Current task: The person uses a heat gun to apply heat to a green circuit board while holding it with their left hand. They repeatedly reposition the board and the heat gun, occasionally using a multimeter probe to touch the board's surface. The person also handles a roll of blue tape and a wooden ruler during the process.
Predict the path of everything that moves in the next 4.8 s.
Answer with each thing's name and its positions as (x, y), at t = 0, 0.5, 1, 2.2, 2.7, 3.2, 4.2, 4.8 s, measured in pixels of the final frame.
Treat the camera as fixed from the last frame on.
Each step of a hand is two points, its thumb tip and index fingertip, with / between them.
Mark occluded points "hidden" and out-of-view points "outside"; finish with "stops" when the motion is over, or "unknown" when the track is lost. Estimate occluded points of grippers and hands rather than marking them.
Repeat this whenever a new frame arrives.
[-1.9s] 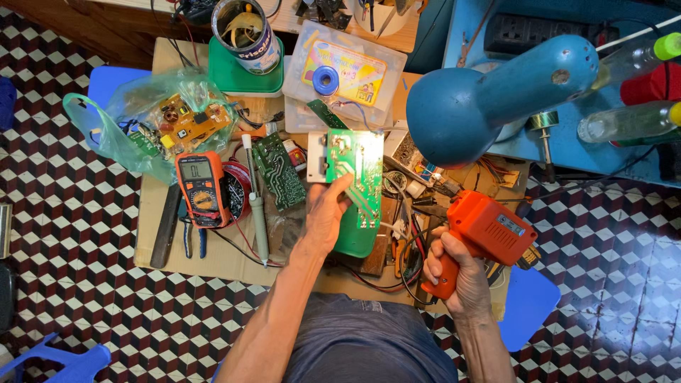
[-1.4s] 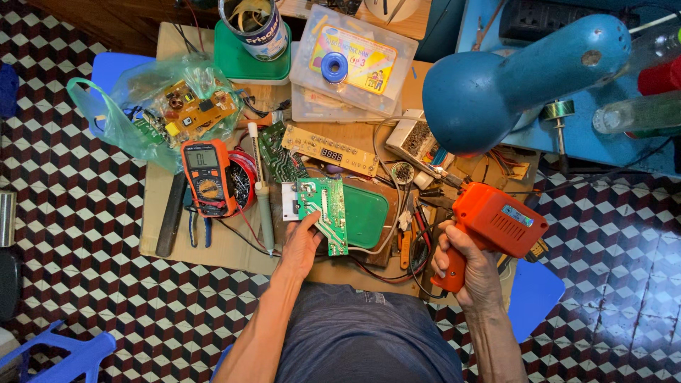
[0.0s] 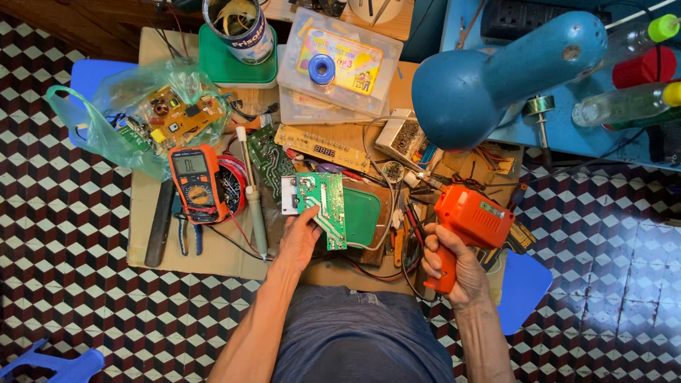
green circuit board with heat sink: (319, 205) (319, 206) (318, 204) (321, 204) (325, 196) (312, 187) stops
orange soldering gun: (470, 218) (459, 191) (457, 198) (469, 208) (471, 210) (488, 241) stops
left hand: (315, 209)/(310, 207) (314, 210)/(310, 208) (314, 208)/(307, 207) (317, 208)/(310, 209) (326, 222)/(314, 233) (393, 173)/(397, 152) (402, 170)/(411, 156) (374, 145)/(372, 141)
right hand: (444, 230)/(431, 229) (422, 195)/(424, 198) (420, 204)/(422, 207) (426, 218)/(427, 213) (429, 215)/(433, 212) (437, 244)/(440, 240) (440, 243)/(442, 240) (442, 242)/(445, 234)

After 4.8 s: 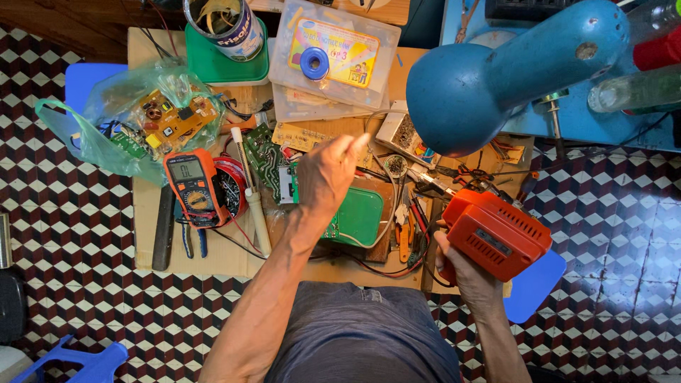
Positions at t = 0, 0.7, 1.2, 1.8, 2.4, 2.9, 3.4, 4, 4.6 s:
orange soldering gun: (495, 235) (454, 204) (454, 208) (449, 207) (453, 208) (456, 210) (458, 215) (470, 221) (451, 203)
left hand: (364, 141)/(361, 136) (371, 197)/(374, 187) (358, 182)/(358, 182) (360, 173)/(361, 174) (361, 173)/(374, 166) (378, 180)/(384, 170) (384, 175)/(381, 174) (376, 154)/(371, 140) (379, 174)/(367, 178)
right hand: (442, 242)/(446, 232) (418, 216)/(422, 213) (419, 215)/(421, 216) (417, 216)/(416, 218) (421, 215)/(421, 214) (422, 216)/(422, 217) (425, 222)/(423, 222) (434, 226)/(434, 225) (417, 210)/(417, 214)

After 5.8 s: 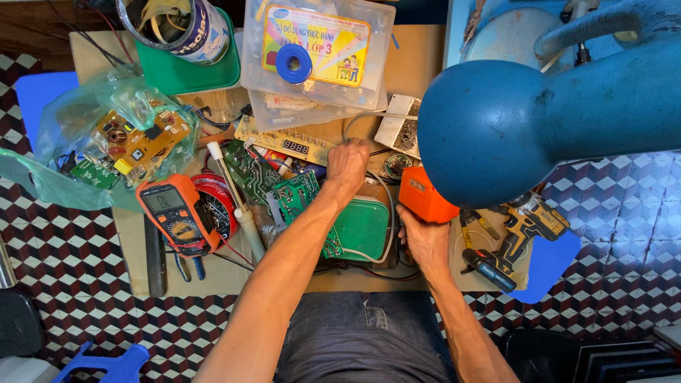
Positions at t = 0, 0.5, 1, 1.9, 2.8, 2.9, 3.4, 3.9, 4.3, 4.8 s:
orange soldering gun: (428, 196) (428, 191) (423, 192) (419, 185) (437, 195) (442, 198) (451, 200) (452, 190) (441, 185) (427, 169)
left hand: (355, 158)/(361, 155) (367, 134)/(359, 135) (329, 227)/(335, 238) (337, 219)/(342, 209) (336, 217)/(339, 205) (336, 219)/(339, 207) (319, 245)/(335, 244) (313, 267)/(322, 256) (312, 251)/(330, 252) (306, 248)/(326, 246)
right hand: (399, 209)/(404, 214) (399, 204)/(405, 211) (396, 207)/(405, 213) (394, 202)/(408, 202) (404, 208)/(417, 207) (407, 212)/(414, 214) (419, 213)/(424, 216) (421, 208)/(426, 210) (413, 209)/(423, 204) (404, 194)/(423, 201)

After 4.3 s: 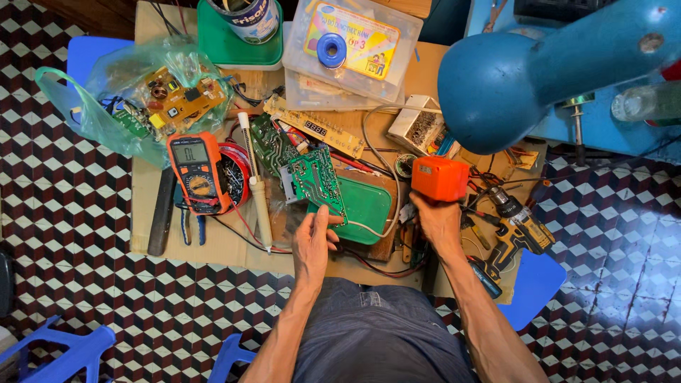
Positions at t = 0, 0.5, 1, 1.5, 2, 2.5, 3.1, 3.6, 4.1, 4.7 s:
green circuit board with heat sink: (315, 181) (315, 181) (315, 181) (315, 181) (315, 181) (315, 181) (314, 172) (313, 171) (311, 173) (350, 129)
orange soldering gun: (439, 179) (428, 165) (432, 166) (434, 167) (458, 183) (456, 185) (465, 186) (463, 186) (462, 201) (481, 205)
long yellow display circuit board: (315, 126) (315, 126) (315, 126) (315, 126) (315, 126) (315, 126) (315, 126) (315, 126) (314, 130) (293, 102)
left hand: (322, 211)/(335, 220) (316, 208)/(332, 215) (314, 208)/(330, 214) (312, 207)/(329, 213) (299, 204)/(305, 202) (297, 206)/(298, 201) (309, 194)/(317, 191) (323, 188)/(328, 182) (332, 199)/(326, 183) (371, 165)/(360, 144)
right hand: (413, 197)/(421, 197) (406, 185)/(420, 196) (408, 185)/(422, 197) (406, 184)/(418, 198) (424, 195)/(428, 201) (424, 195)/(426, 202) (427, 196)/(432, 195) (425, 198)/(430, 198) (424, 216)/(426, 213) (432, 215)/(430, 216)

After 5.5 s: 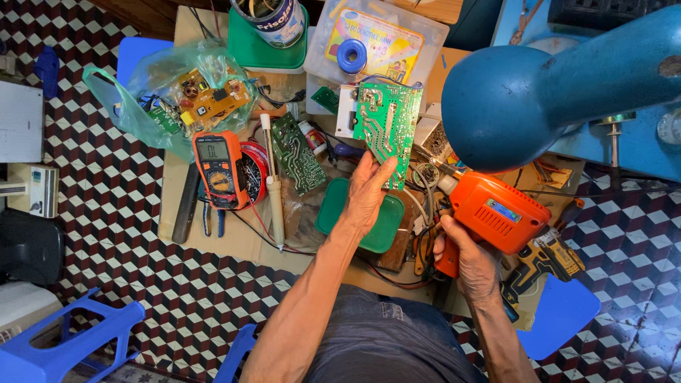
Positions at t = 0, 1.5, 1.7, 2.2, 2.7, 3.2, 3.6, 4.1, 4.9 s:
green circuit board with heat sink: (385, 126) (384, 131) (385, 131) (383, 130) (383, 132) (383, 131) (381, 134) (373, 162) (373, 167)
orange soldering gun: (497, 213) (491, 209) (490, 209) (487, 210) (488, 215) (487, 211) (486, 212) (484, 209) (479, 211)
long yellow display circuit board: (327, 100) (326, 99) (326, 99) (324, 99) (323, 105) (325, 101) (324, 102) (326, 126) (330, 129)
left hand: (392, 163)/(389, 142) (390, 165)/(389, 144) (389, 164)/(388, 144) (399, 164)/(390, 143) (407, 163)/(394, 142) (403, 164)/(391, 146) (399, 165)/(388, 145) (402, 188)/(401, 176) (395, 190)/(397, 183)
right hand: (445, 220)/(445, 217) (440, 216)/(440, 214) (438, 216)/(438, 214) (436, 217)/(442, 207) (437, 218)/(445, 207) (438, 216)/(444, 208) (436, 218)/(442, 210) (429, 208)/(431, 198) (424, 210)/(437, 200)

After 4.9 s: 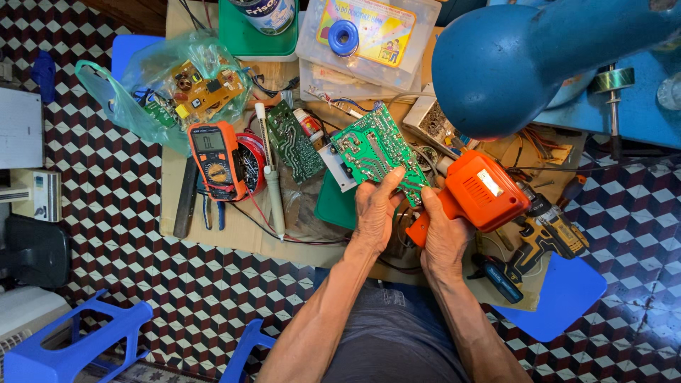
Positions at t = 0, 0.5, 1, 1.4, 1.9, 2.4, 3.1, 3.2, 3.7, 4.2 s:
green circuit board with heat sink: (373, 152) (370, 154) (372, 153) (382, 148) (386, 141) (387, 139) (388, 139) (388, 139) (392, 134) (396, 131)
orange soldering gun: (484, 191) (482, 193) (482, 193) (491, 193) (497, 193) (497, 194) (497, 193) (498, 192) (501, 191) (505, 189)
long yellow display circuit board: (328, 115) (325, 116) (326, 115) (338, 107) (337, 102) (338, 101) (338, 102) (338, 101) (341, 99) (344, 96)
left hand: (397, 174)/(399, 167) (397, 174)/(396, 168) (397, 174)/(397, 169) (407, 168)/(406, 160) (410, 161)/(412, 159) (409, 159)/(416, 161) (408, 157)/(413, 155) (408, 157)/(412, 154) (414, 155)/(417, 154) (417, 151)/(423, 151)
right hand: (427, 193)/(440, 183) (425, 195)/(438, 184) (425, 196)/(438, 183) (433, 191)/(445, 182) (438, 185)/(455, 172) (437, 183)/(451, 171) (438, 182)/(454, 169) (437, 181)/(452, 170) (442, 177)/(450, 164) (445, 174)/(452, 164)

